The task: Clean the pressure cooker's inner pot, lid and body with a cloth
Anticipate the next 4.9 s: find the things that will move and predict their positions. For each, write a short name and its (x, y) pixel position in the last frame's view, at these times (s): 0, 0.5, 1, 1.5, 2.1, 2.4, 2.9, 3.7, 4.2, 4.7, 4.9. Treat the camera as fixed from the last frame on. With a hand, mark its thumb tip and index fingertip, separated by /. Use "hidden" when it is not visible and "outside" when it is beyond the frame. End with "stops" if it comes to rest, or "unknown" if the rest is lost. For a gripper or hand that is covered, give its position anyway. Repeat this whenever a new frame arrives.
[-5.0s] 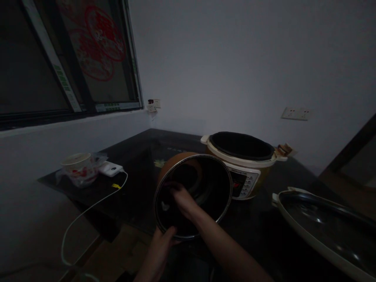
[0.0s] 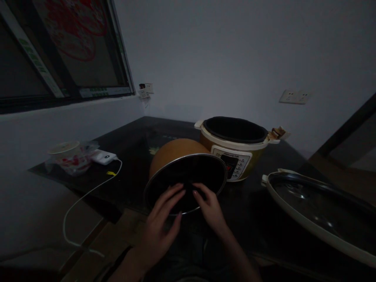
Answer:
gold metal inner pot: (185, 176) (185, 176) (185, 176) (183, 178) (171, 180) (177, 180) (182, 175) (185, 180) (184, 178) (186, 180) (188, 181)
black cloth with white edge: (188, 197) (191, 215) (109, 150) (151, 163) (155, 191) (138, 151) (187, 183) (174, 143) (188, 176) (175, 139) (170, 139)
left hand: (180, 216)/(182, 194) (200, 222)/(200, 203) (122, 150)/(124, 136) (152, 171)/(162, 155) (152, 207)/(163, 183) (142, 161)/(150, 138) (187, 207)/(208, 177) (182, 145)/(186, 138) (190, 195)/(209, 165) (178, 141)/(189, 137) (173, 142)/(178, 145)
right hand: (194, 191)/(189, 187) (206, 210)/(202, 204) (170, 201)/(171, 183) (140, 195)/(144, 175) (181, 206)/(177, 193) (198, 193)/(189, 187) (208, 185)/(196, 183) (210, 180)/(196, 182) (210, 181)/(199, 181) (212, 182)/(200, 182) (213, 184)/(202, 184)

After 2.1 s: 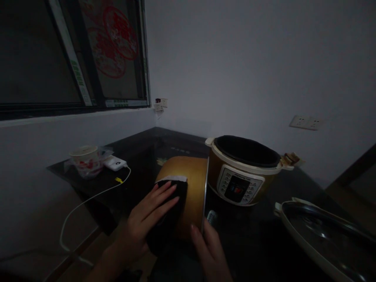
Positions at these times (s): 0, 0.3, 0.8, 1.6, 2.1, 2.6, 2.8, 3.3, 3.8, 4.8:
gold metal inner pot: (182, 197) (188, 198) (194, 193) (196, 199) (195, 196) (197, 199) (199, 200) (199, 201) (195, 197) (197, 204)
black cloth with white edge: (168, 208) (157, 165) (199, 203) (188, 159) (200, 195) (190, 156) (183, 154) (191, 158) (204, 204) (200, 188)
left hand: (163, 224)/(177, 200) (159, 175)/(169, 154) (198, 230)/(222, 200) (196, 162)/(199, 155) (200, 216)/(223, 187) (192, 158)/(202, 155) (186, 157)/(190, 160) (195, 165)/(207, 157) (200, 236)/(225, 204) unknown
right hand: (191, 228)/(185, 212) (211, 216)/(198, 207) (221, 208)/(206, 203) (223, 203)/(207, 202) (222, 204)/(209, 202) (225, 205)/(210, 203) (225, 207)/(212, 205) (225, 209)/(215, 206) (223, 209)/(215, 202) (226, 205)/(210, 204)

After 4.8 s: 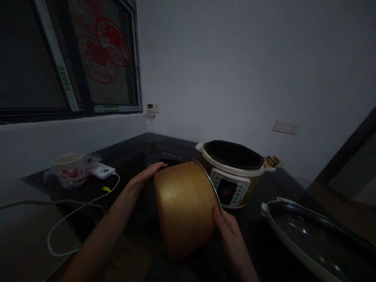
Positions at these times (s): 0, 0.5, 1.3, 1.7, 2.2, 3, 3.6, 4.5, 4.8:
gold metal inner pot: (186, 208) (186, 206) (185, 203) (183, 202) (184, 201) (178, 203) (187, 210) stops
black cloth with white edge: (189, 191) (187, 183) (177, 159) (173, 158) (182, 171) (160, 164) (184, 183) (174, 164) (173, 163)
right hand: (213, 207)/(199, 207) (210, 201)/(198, 201) (203, 182)/(194, 191) (202, 180)/(193, 187) (201, 183)/(191, 180) (205, 202)/(206, 220) (210, 202)/(198, 205) (213, 203)/(201, 206) (213, 205)/(201, 211)

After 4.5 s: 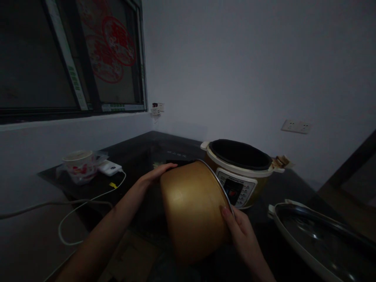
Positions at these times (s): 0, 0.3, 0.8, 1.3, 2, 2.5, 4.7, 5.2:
gold metal inner pot: (195, 211) (192, 211) (191, 206) (193, 206) (180, 198) (183, 195) (183, 198) (187, 196)
black cloth with white edge: (179, 163) (178, 163) (198, 214) (184, 170) (167, 161) (191, 213) (159, 167) (166, 169)
left hand: (179, 166)/(181, 173) (182, 166)/(187, 164) (196, 240)/(220, 201) (186, 174)/(195, 161) (170, 164)/(176, 156) (186, 234)/(209, 205) (163, 172)/(169, 162) (168, 175)/(177, 166)
right hand: (220, 204)/(207, 206) (219, 207)/(207, 212) (217, 202)/(205, 202) (215, 201)/(203, 199) (201, 220)/(198, 221) (202, 210)/(197, 200) (201, 207)/(192, 201) (204, 202)/(197, 198)

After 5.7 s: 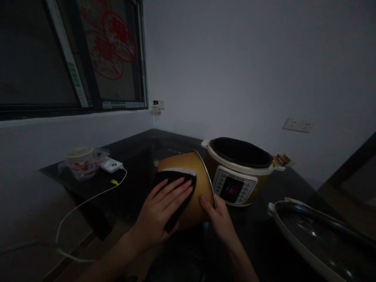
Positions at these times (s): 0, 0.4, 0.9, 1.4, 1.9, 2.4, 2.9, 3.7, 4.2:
gold metal inner pot: (185, 191) (181, 193) (181, 195) (182, 198) (189, 196) (182, 193) (187, 200) (189, 197) (186, 197)
black cloth with white edge: (175, 195) (171, 155) (174, 165) (181, 180) (184, 164) (173, 158) (173, 158) (174, 155) (174, 155)
left hand: (178, 214)/(192, 189) (174, 157)/(184, 150) (182, 181)/(192, 161) (179, 198)/(200, 177) (184, 176)/(197, 163) (176, 161)/(186, 153) (172, 158)/(176, 157) (176, 158)/(178, 161) (178, 158)/(185, 153)
right hand: (200, 196)/(193, 190) (199, 200)/(190, 194) (195, 194)/(187, 188) (195, 189)/(188, 186) (207, 199)/(199, 186) (211, 207)/(203, 209) (210, 212)/(201, 203) (213, 207)/(202, 204) (209, 207)/(201, 205)

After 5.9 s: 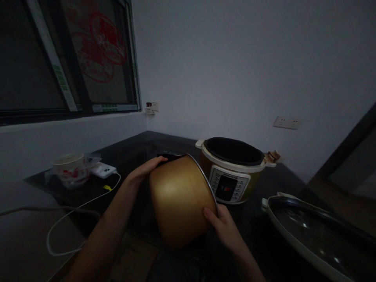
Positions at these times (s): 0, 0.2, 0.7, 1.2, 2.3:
gold metal inner pot: (182, 201) (185, 200) (180, 193) (179, 190) (178, 191)
black cloth with white edge: hidden (178, 162) (183, 193) (174, 170) (186, 216)
right hand: (204, 207)/(196, 202) (205, 204)/(196, 200) (198, 195)/(189, 194) (192, 216)/(185, 201) (194, 204)/(188, 193)

